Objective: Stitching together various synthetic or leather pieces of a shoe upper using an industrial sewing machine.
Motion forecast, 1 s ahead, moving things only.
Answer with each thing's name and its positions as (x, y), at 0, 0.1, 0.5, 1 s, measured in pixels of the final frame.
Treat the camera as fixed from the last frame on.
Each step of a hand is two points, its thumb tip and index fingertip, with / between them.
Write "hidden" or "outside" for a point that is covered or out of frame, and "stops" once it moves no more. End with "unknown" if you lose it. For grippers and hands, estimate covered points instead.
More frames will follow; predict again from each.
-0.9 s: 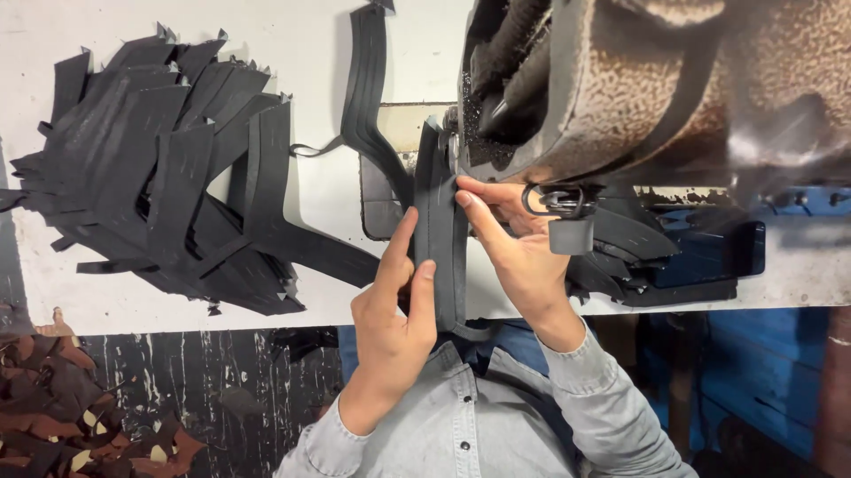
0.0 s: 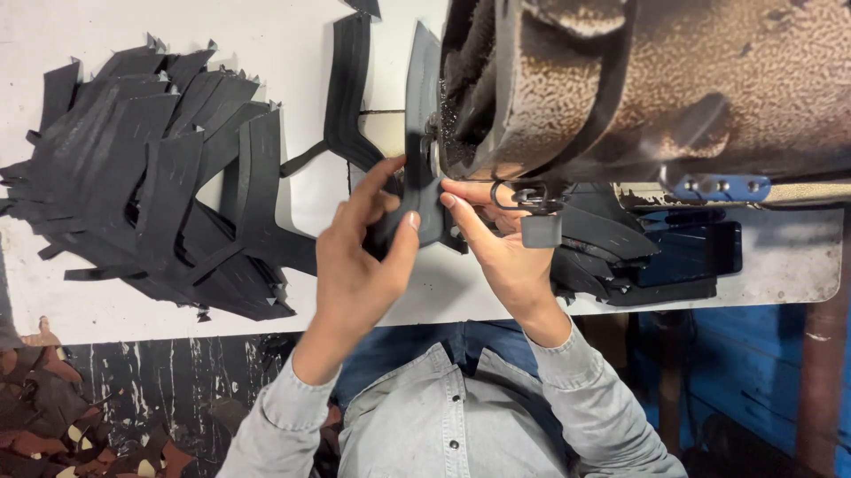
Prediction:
black L-shaped shoe upper piece with strip: (420, 189) (418, 185) (415, 164) (413, 170)
left hand: (410, 222)/(393, 164) (406, 202)/(392, 140) (409, 162)/(402, 93) (409, 230)/(393, 184)
right hand: (454, 205)/(452, 180) (452, 205)/(449, 184) (467, 206)/(457, 183) (471, 203)/(467, 187)

